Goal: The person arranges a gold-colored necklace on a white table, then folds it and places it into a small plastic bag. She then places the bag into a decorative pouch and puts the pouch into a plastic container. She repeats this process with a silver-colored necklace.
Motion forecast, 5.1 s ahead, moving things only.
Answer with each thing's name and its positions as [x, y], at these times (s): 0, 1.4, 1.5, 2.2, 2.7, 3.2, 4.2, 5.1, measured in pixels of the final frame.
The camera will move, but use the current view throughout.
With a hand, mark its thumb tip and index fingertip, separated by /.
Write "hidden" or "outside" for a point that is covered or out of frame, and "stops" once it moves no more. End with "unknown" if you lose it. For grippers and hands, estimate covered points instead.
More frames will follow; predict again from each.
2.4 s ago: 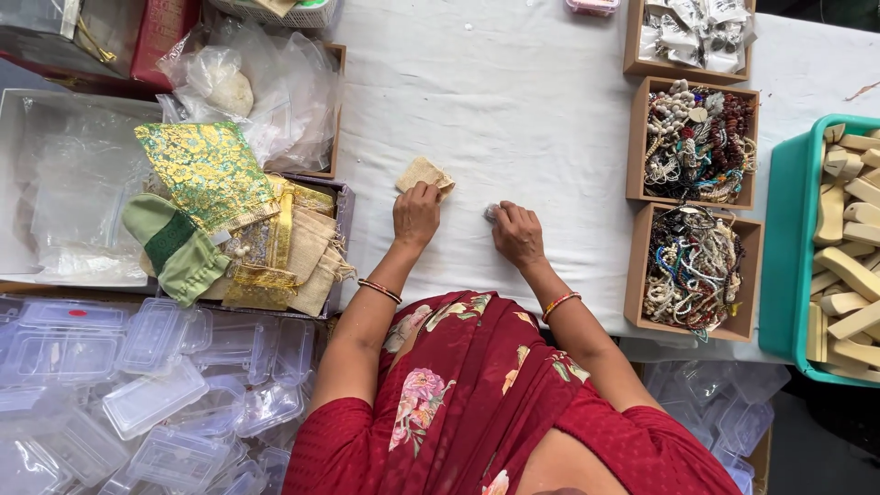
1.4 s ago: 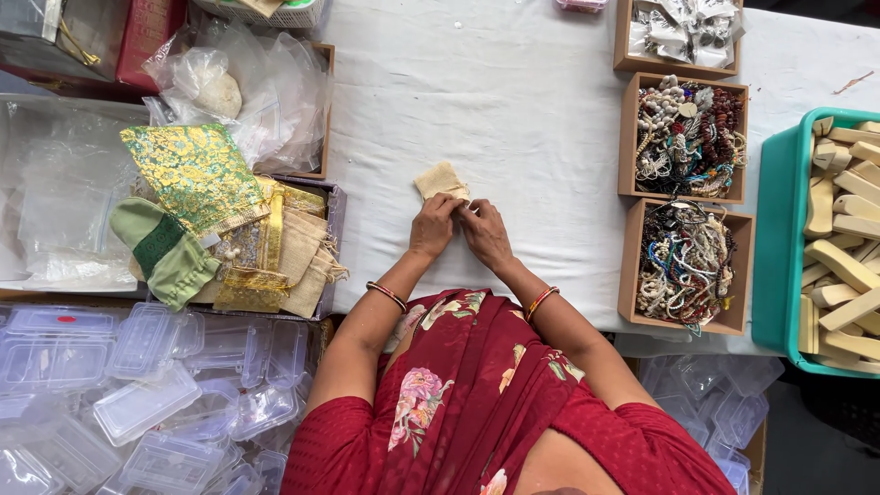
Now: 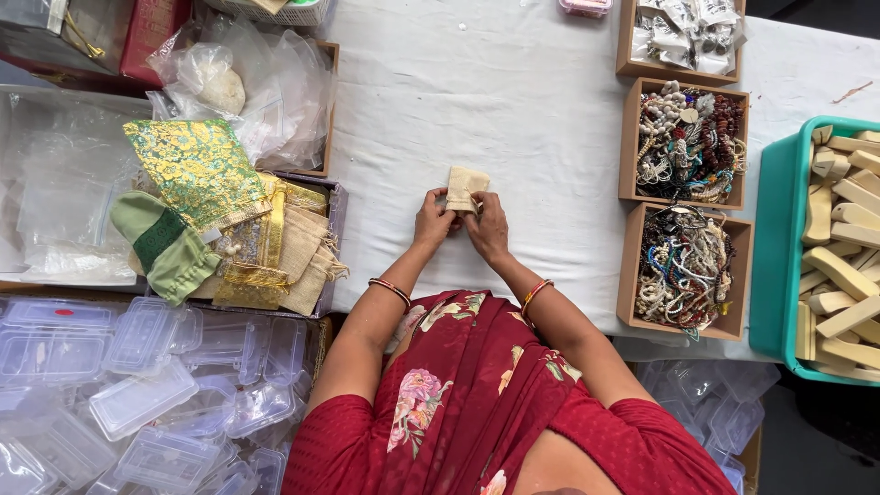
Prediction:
left hand: [455, 208]/[447, 190] [456, 213]/[455, 202] [453, 214]/[453, 204] [460, 219]/[456, 208] [459, 209]/[445, 186] [450, 206]/[441, 185] [465, 210]/[461, 207] [464, 218]/[469, 214]

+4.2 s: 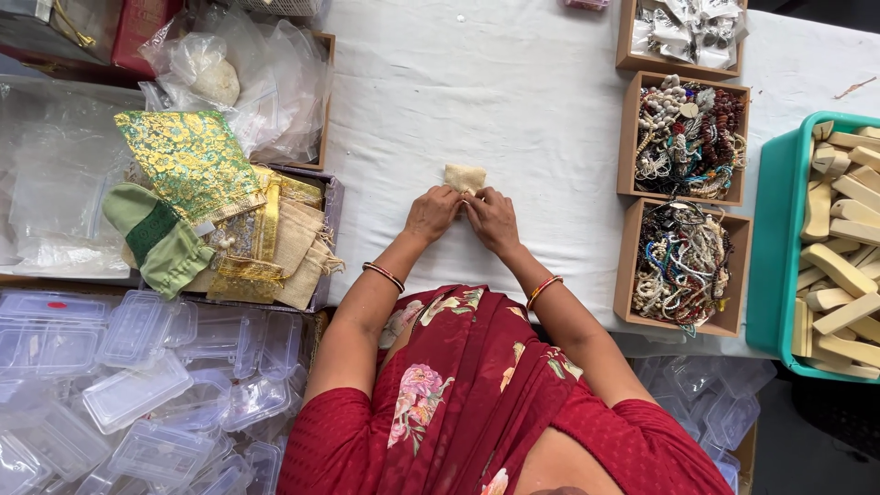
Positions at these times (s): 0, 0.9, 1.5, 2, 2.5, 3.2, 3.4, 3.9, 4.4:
small beige cloth pouch: [465, 182] [460, 183] [461, 182] [466, 191] [467, 190] [469, 203] [462, 215] [452, 219] [448, 221]
left hand: [460, 203]/[457, 200] [460, 211]/[465, 207] [465, 209]/[462, 194] [454, 201]/[458, 194] [458, 194]/[447, 188] [464, 209]/[467, 198] [454, 207]/[453, 199] [253, 264]/[242, 260] [168, 355]/[106, 362]
right hand: [465, 207]/[464, 194] [477, 201]/[476, 199] [477, 208]/[467, 190] [473, 207]/[474, 206] [473, 207]/[469, 195] [473, 212]/[469, 192] [465, 216]/[461, 198] [457, 213]/[453, 205] [452, 214]/[448, 206]

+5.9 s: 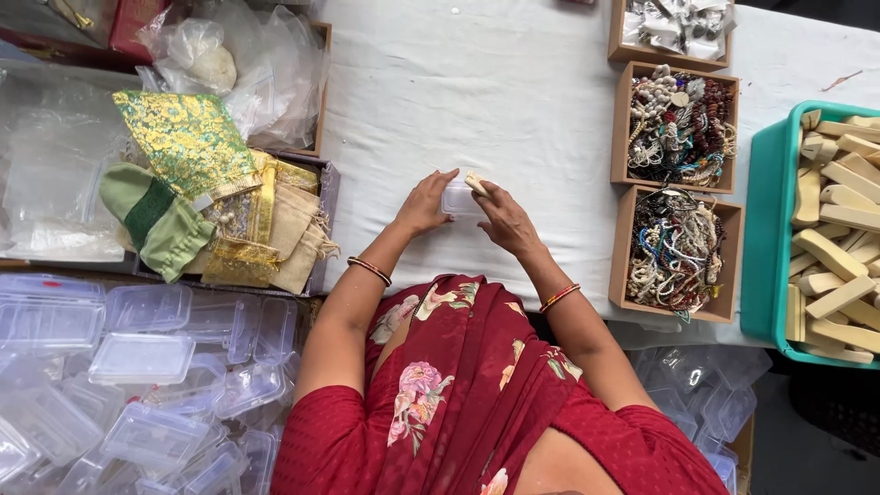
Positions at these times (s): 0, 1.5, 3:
clear plastic container: [462, 199] [468, 201] [465, 182]
left hand: [452, 220]/[458, 170] [449, 222]/[446, 195] [459, 220]/[459, 182]
right hand: [479, 226]/[473, 192] [465, 228]/[471, 196] [476, 195]/[470, 170]

